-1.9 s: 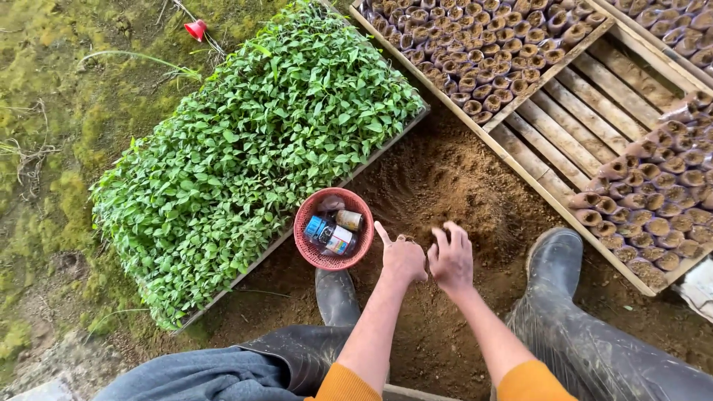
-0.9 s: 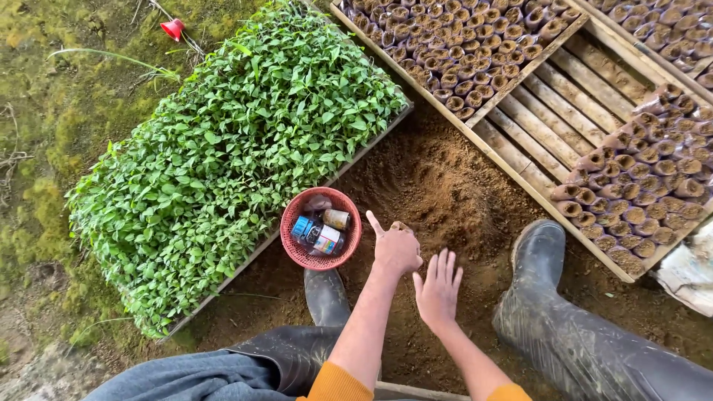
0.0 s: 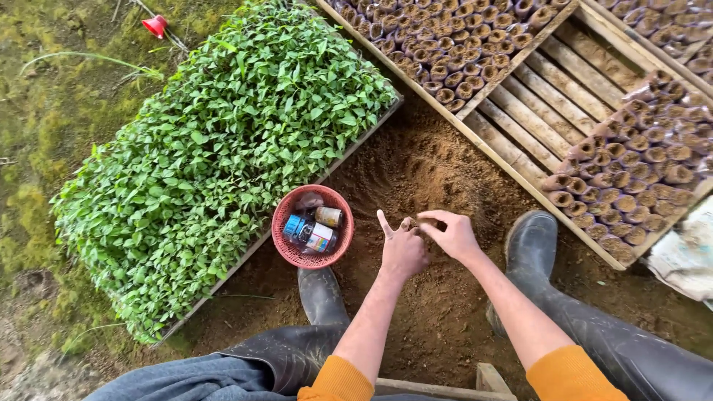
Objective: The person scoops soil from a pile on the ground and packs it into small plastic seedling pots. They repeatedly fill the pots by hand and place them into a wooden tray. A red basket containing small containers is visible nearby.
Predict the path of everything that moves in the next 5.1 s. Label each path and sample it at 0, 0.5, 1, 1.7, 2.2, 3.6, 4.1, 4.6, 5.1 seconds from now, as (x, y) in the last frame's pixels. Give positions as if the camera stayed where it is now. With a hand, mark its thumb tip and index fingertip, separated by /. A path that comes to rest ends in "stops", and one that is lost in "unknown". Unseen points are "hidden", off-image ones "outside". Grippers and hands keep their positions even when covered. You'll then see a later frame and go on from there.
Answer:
small soil-filled plastic seedling pot: (408, 227) (395, 228) (390, 230) (384, 228) (381, 231) (389, 233) (390, 234) (405, 225) (381, 226)
left hand: (422, 254)/(421, 245) (409, 255)/(410, 250) (406, 258)/(400, 251) (401, 253)/(393, 247) (397, 258)/(392, 253) (408, 261)/(404, 257) (408, 260)/(400, 252) (414, 251)/(416, 246) (395, 250)/(395, 247)
right hand: (422, 226)/(418, 219) (420, 269)/(427, 248) (418, 239)/(411, 234) (416, 229)/(416, 223) (412, 210)/(408, 210) (434, 212)/(439, 200) (424, 228)/(414, 225) (445, 253)/(449, 241) (409, 242)/(412, 238)

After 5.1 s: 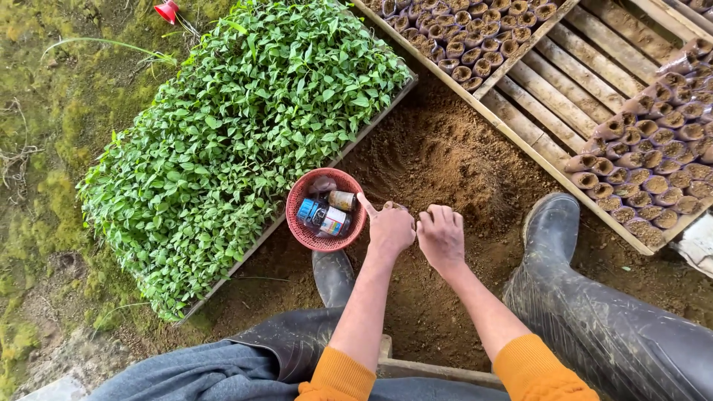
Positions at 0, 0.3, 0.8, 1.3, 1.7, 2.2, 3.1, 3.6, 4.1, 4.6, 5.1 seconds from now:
small soil-filled plastic seedling pot: (393, 207) (380, 203) (412, 211) (422, 206) (411, 211) (396, 203) (414, 214) (423, 210) (422, 210) (410, 211) (397, 212)
left hand: (407, 231)/(407, 228) (398, 222)/(394, 221) (425, 238)/(422, 233) (435, 234)/(429, 225) (424, 234)/(420, 230) (414, 228)/(406, 224) (426, 237)/(421, 233) (437, 232)/(435, 218) (431, 224)/(435, 221) (400, 198)/(419, 205) (395, 200)/(407, 202)
right hand: (422, 224)/(425, 219) (405, 251)/(396, 239) (441, 213)/(434, 212) (451, 209)/(449, 195) (439, 219)/(431, 214) (435, 210)/(425, 204) (429, 228)/(425, 217) (439, 212)/(423, 211) (442, 218)/(435, 213) (420, 212)/(414, 211) (437, 224)/(427, 212)

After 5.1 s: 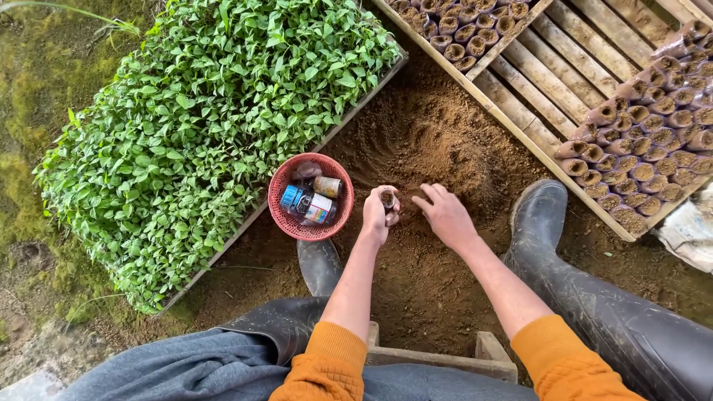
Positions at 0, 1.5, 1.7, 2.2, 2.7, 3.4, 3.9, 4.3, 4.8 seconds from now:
small soil-filled plastic seedling pot: (387, 200) (404, 200) (404, 200) (396, 198) (391, 199) (401, 197) (400, 200) (384, 196) (386, 198)
left hand: (385, 188)/(396, 189) (403, 187)/(412, 192) (404, 187)/(413, 194) (395, 185)/(403, 190) (388, 187)/(400, 192) (399, 183)/(412, 188) (399, 188)/(411, 192) (381, 185)/(390, 188) (383, 186)/(392, 191)
right hand: (426, 213)/(417, 200) (425, 198)/(413, 193) (422, 203)/(404, 193) (434, 195)/(426, 181) (424, 194)/(420, 191) (399, 215)/(400, 189) (402, 213)/(398, 193) (423, 206)/(426, 188) (421, 197)/(416, 196)

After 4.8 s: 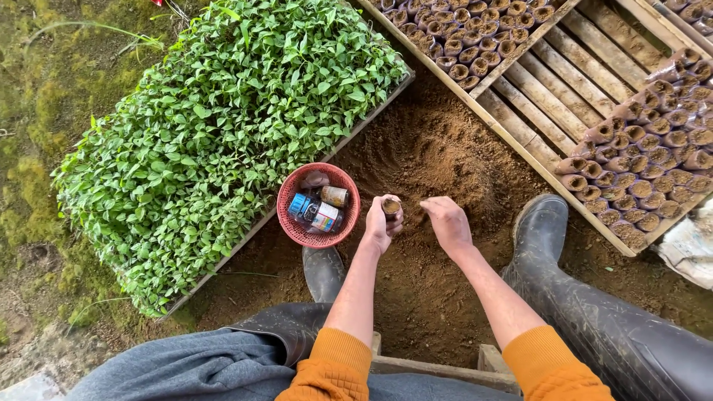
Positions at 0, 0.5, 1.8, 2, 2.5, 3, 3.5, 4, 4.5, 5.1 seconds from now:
small soil-filled plastic seedling pot: (391, 208) (406, 205) (407, 211) (407, 210) (406, 209) (406, 209) (401, 207) (383, 206) (406, 204) (414, 205)
left hand: (389, 197)/(397, 202) (404, 189)/(411, 199) (405, 196)/(411, 206) (407, 197)/(414, 204) (405, 199)/(416, 203) (403, 200)/(414, 204) (396, 199)/(409, 202) (379, 195)/(391, 199) (404, 190)/(414, 198) (413, 191)/(424, 198)
right hand: (425, 208)/(420, 207) (412, 215)/(412, 193) (407, 221)/(412, 196) (401, 228)/(401, 206) (403, 228)/(402, 206) (404, 223)/(405, 207) (405, 229)/(404, 207) (417, 214)/(408, 209) (409, 207)/(410, 188) (412, 226)/(409, 198)

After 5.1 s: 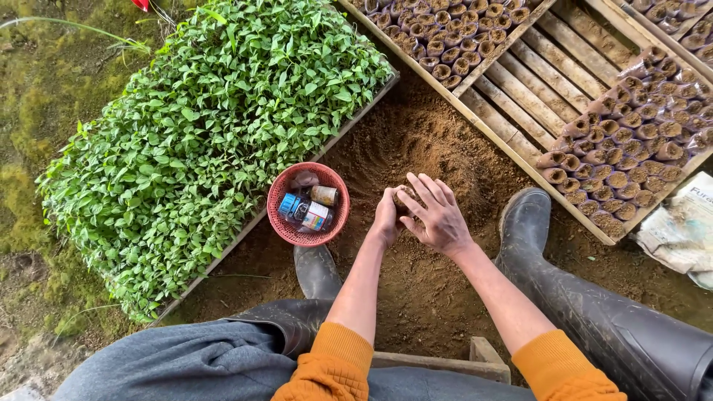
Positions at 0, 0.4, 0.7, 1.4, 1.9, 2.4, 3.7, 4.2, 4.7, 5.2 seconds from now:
small soil-filled plastic seedling pot: (402, 199) (400, 199) (399, 203) (399, 203) (401, 203) (401, 202) (401, 204) (446, 185) (553, 151) (552, 151)
left hand: (401, 186)/(412, 193) (399, 188)/(410, 196) (395, 191)/(410, 199) (397, 192)/(410, 198) (400, 190)/(411, 199) (396, 194)/(410, 201) (395, 184)/(414, 198) (409, 186)/(423, 192) (424, 233)/(408, 203) (424, 234)/(406, 203)
right hand: (401, 218)/(397, 191) (398, 219)/(393, 197) (399, 220)/(398, 196) (402, 217)/(396, 197) (404, 215)/(400, 195) (404, 215)/(399, 198) (405, 215)/(397, 195) (436, 191)/(435, 186) (528, 160)/(539, 163) (526, 161)/(545, 160)

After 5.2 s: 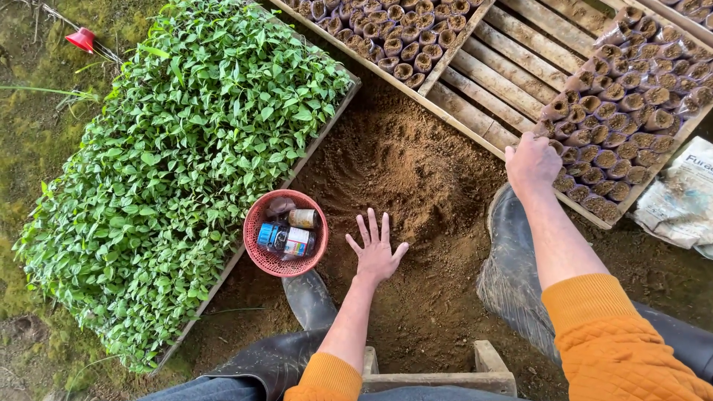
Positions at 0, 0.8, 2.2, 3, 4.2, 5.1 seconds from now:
small soil-filled plastic seedling pot: (530, 138) (524, 151) (521, 157) stops
left hand: (408, 244)/(386, 214) (409, 240)/(384, 211) (377, 223)/(376, 208) (215, 246)/(220, 235) (259, 245)/(260, 245) (268, 249)/(269, 248)
right hand: (505, 151)/(524, 147) (519, 148)/(518, 150) (391, 242)/(412, 228) (295, 255)/(287, 230) (282, 256)/(279, 213) (284, 255)/(281, 212)

